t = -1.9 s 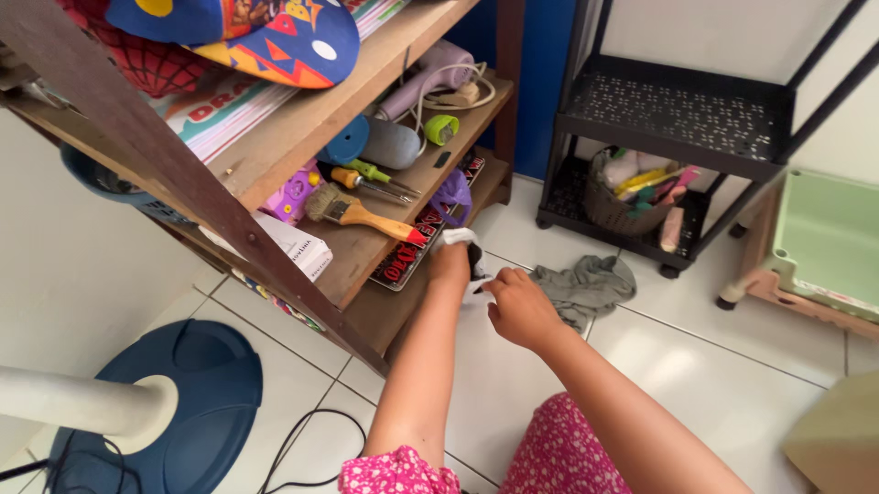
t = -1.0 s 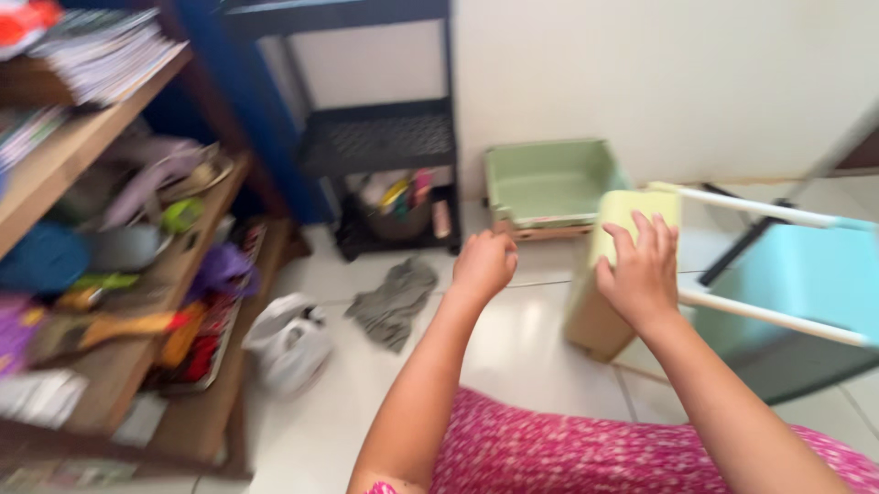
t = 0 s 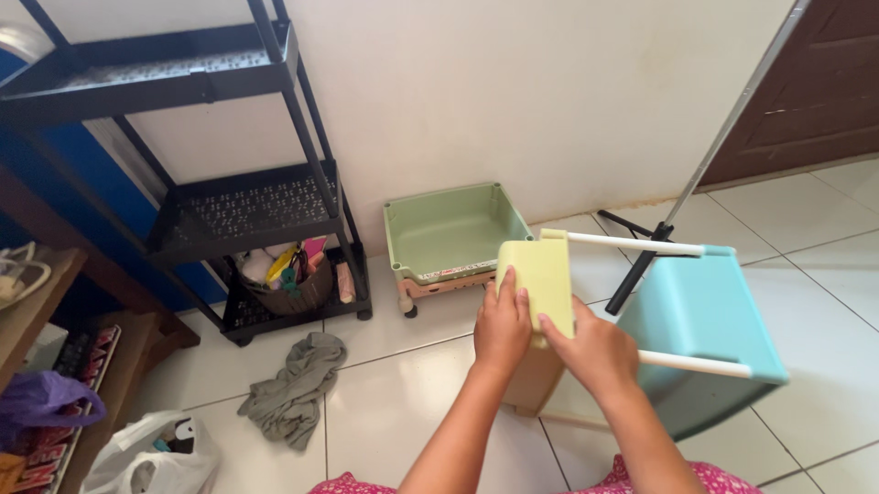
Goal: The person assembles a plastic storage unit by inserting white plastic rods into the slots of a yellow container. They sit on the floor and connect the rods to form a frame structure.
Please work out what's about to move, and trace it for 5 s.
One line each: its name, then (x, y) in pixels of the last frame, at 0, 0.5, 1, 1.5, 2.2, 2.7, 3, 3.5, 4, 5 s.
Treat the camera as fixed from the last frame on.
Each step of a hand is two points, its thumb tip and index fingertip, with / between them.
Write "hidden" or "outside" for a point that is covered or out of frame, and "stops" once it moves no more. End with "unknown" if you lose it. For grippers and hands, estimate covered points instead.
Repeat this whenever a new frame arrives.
green plastic tray: (453, 233) (453, 233) (451, 253) (440, 271) (325, 310) (264, 370) (261, 379) (261, 396) stops
pink wheeled tray: (446, 285) (446, 285) (485, 299) (488, 319) (383, 415) (383, 415) (383, 415) (407, 351) (427, 353) (427, 353)
yellow and blue bin frame: (536, 309) (574, 334) (577, 326) (583, 307) (601, 309) (574, 312) (571, 314) (570, 315) (568, 320) (578, 328)
left hand: (525, 290)/(511, 265) (414, 278)/(419, 248) (448, 320)/(439, 315) (445, 343)/(448, 340) (363, 393)/(365, 383) (332, 403)/(327, 399) (331, 406)/(324, 402) (392, 361)/(394, 346) (455, 367)/(451, 355) (453, 364)/(440, 362)
right hand: (540, 319)/(560, 294) (600, 348)/(628, 329) (604, 341)/(631, 321) (612, 305)/(635, 292) (633, 303)/(649, 299) (612, 308)/(626, 299) (615, 310)/(628, 303) (616, 309)/(627, 302) (611, 314)/(621, 306) (628, 318)/(625, 319)

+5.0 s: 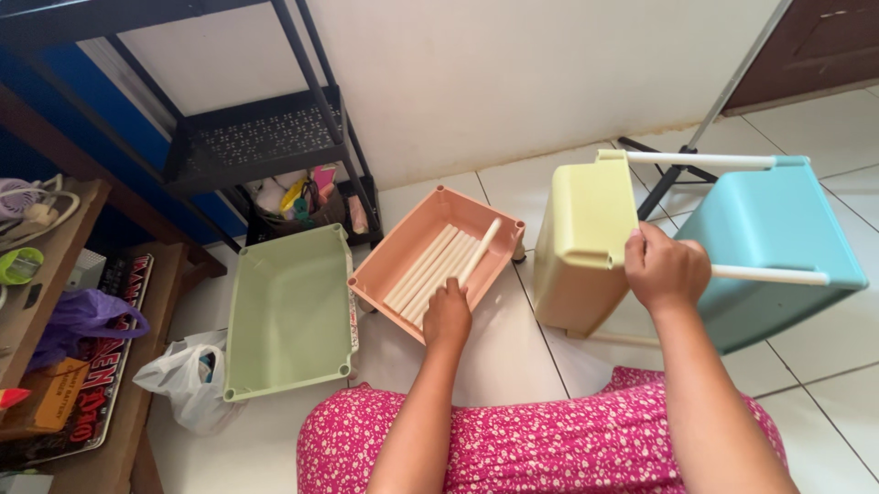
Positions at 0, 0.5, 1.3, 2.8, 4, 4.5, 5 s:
yellow and blue bin frame: (586, 247) (585, 244) (584, 245) (588, 244) (583, 244) (588, 251) (575, 260)
white plastic rod: (475, 258) (512, 269) (528, 271) (522, 257) (516, 269) (509, 268) (491, 272)
left hand: (466, 290)/(454, 289) (483, 292)/(480, 274) (486, 288)/(488, 268) (569, 269)/(593, 255) (614, 278)/(610, 251) (611, 290)/(612, 263) (586, 300)/(590, 280)
right hand: (637, 234)/(634, 237) (637, 233)/(634, 236) (636, 234)/(631, 231) (624, 237)/(629, 240) (631, 245)/(628, 242) (638, 252)/(638, 250) (602, 279)/(617, 266)

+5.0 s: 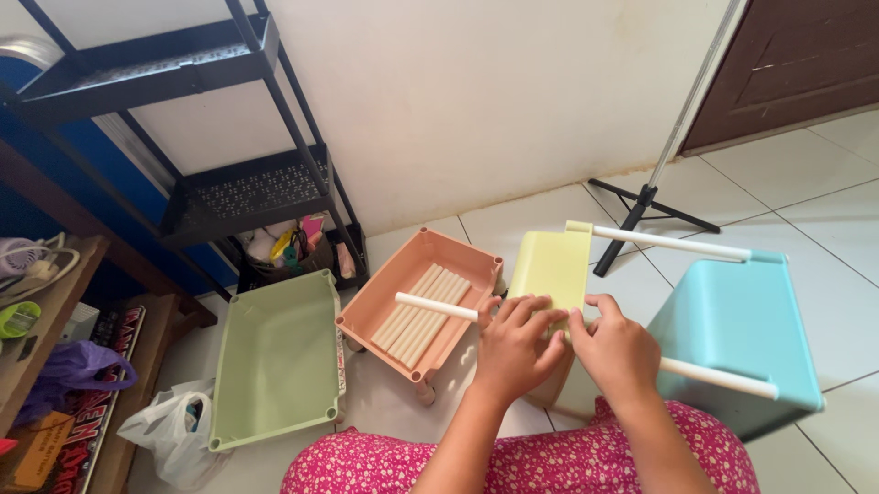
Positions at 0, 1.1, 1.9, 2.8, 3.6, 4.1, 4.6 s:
yellow and blue bin frame: (548, 299) (546, 310) (549, 310) (548, 307) (545, 304) (547, 304) (559, 324)
white plastic rod: (470, 314) (477, 316) (478, 317) (479, 312) (501, 365) stops
white plastic rod: hidden hidden hidden hidden hidden (439, 293) (425, 252)
left hand: (559, 338)/(562, 319) (440, 291)/(447, 288) (449, 290)/(457, 283) (477, 293)/(484, 280) (433, 347)/(432, 334) (423, 326)/(416, 315) (418, 274)/(416, 267)
right hand: (575, 316)/(588, 303) (525, 345)/(553, 282) (528, 342)/(555, 285) (537, 339)/(557, 285) (542, 344)/(555, 285) (543, 345)/(556, 289) (572, 379)/(571, 313)

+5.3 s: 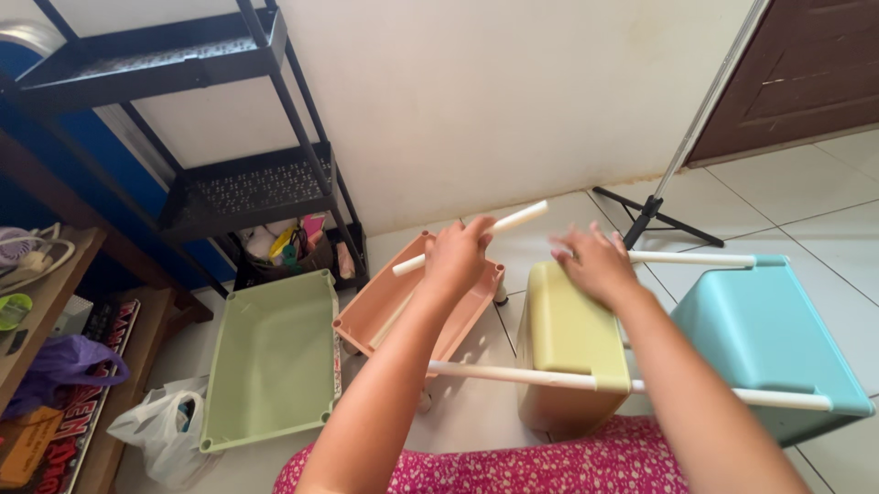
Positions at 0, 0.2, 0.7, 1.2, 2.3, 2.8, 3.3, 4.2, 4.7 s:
white plastic rod: (471, 237) (469, 250) (490, 258) (492, 254) (496, 251) stops
left hand: (487, 239)/(492, 221) (491, 252)/(495, 237) (516, 262)/(520, 254) (518, 259)/(522, 250) (522, 257)/(528, 250) (537, 256)/(531, 248) (537, 255)/(535, 247) (553, 252)/(541, 249) (556, 254)/(543, 250)
right hand: (553, 252)/(556, 242) (564, 249)/(568, 246) (569, 250)/(572, 250) (570, 250)/(570, 249) (573, 249)/(569, 251) (559, 251)/(560, 256) stops

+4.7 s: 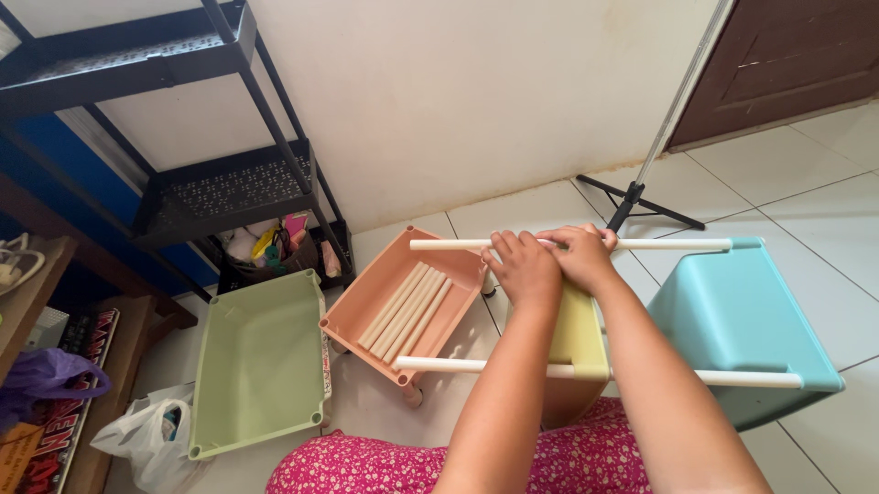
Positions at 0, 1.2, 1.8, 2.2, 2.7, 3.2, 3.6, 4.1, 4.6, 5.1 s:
left hand: (537, 246)/(524, 243) (539, 247)/(527, 241) (544, 243)/(534, 241) (541, 248)/(536, 243) (539, 243)/(546, 233) (540, 247)/(533, 235) (543, 245)/(541, 240) (539, 246)/(540, 240) (538, 246)/(532, 238) (529, 245)/(525, 234)
right hand: (543, 246)/(540, 243) (545, 243)/(542, 244) (553, 234)/(545, 239) stops

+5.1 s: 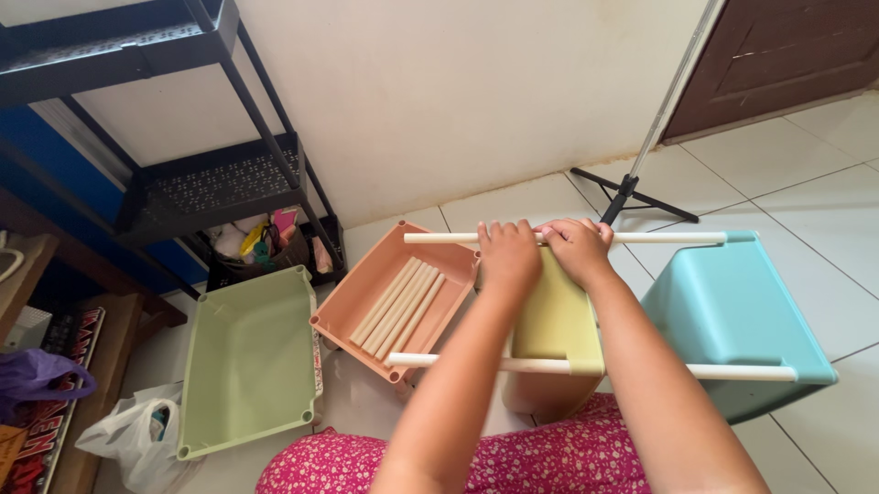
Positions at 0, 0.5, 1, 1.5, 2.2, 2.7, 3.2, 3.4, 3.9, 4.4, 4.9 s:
left hand: (524, 241)/(520, 229) (489, 241)/(484, 243) (489, 245)/(484, 237) (487, 242)/(494, 234) (498, 246)/(496, 237) (531, 244)/(511, 220) (529, 247)/(509, 218) (529, 249)/(508, 218) (530, 246)/(506, 222) (529, 247)/(505, 225) (518, 234)/(510, 236)
right hand: (547, 232)/(537, 237) (548, 232)/(538, 239) (547, 231)/(539, 240) (532, 236)/(531, 239) (531, 241)/(532, 240) (534, 238)/(534, 238) (536, 235)/(536, 238) (536, 235)/(535, 238) (532, 235)/(531, 238) (533, 235)/(532, 240) (538, 230)/(535, 236)

